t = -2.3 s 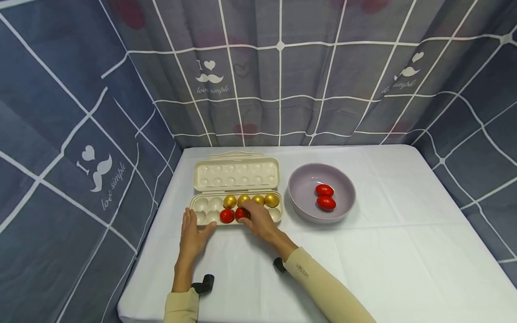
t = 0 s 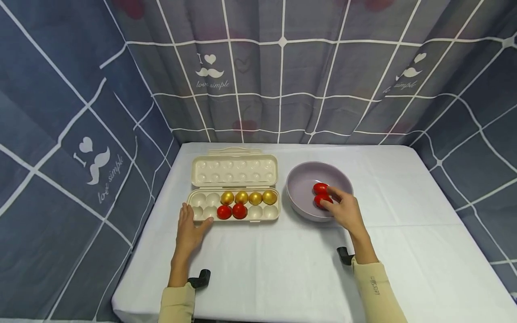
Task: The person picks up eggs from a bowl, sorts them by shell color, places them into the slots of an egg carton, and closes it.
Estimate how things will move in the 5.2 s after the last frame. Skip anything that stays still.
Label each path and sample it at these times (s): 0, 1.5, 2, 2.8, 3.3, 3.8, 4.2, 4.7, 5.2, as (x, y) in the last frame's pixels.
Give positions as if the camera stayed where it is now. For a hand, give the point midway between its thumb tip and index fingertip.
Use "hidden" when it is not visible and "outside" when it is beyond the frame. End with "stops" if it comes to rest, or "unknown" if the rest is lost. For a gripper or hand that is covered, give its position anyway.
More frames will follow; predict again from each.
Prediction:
red egg: (323, 201) (310, 198) (308, 197) (309, 190) (284, 194) (257, 207) (256, 212) stops
right hand: (323, 196) (311, 202) (308, 199) (308, 192) (281, 197) (253, 210) (251, 213) (253, 209) (286, 185)

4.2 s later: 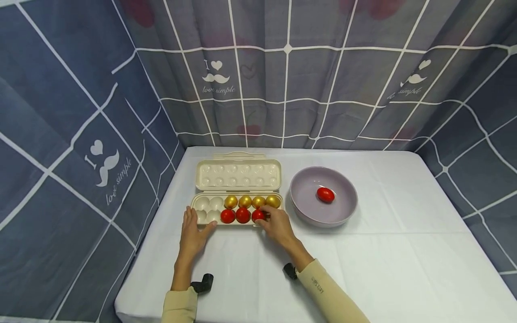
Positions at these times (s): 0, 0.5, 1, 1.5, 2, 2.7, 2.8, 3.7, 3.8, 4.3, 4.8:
red egg: (326, 195) (326, 195) (326, 195) (326, 195) (323, 192) (316, 196) (314, 196) (317, 187) (315, 187) (305, 192) (279, 210)
right hand: (255, 217) (257, 213) (290, 190) (326, 189) (321, 190) (316, 195) (315, 196) (315, 187) (314, 187) (302, 192) (278, 208)

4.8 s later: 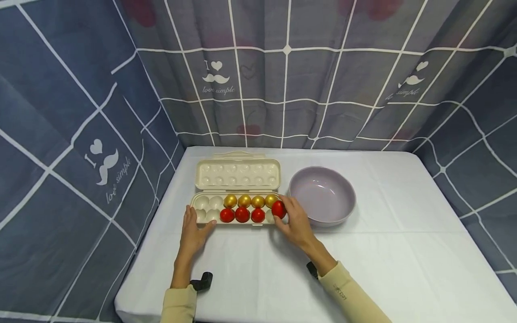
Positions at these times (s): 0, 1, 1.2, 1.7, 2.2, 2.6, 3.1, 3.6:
cream egg carton: (238, 191) (238, 191) (238, 191) (238, 191) (238, 190) (235, 202) (235, 209) (237, 208)
right hand: (277, 208) (270, 216) (270, 212) (275, 169) (276, 169) (265, 200) (258, 218) (257, 220)

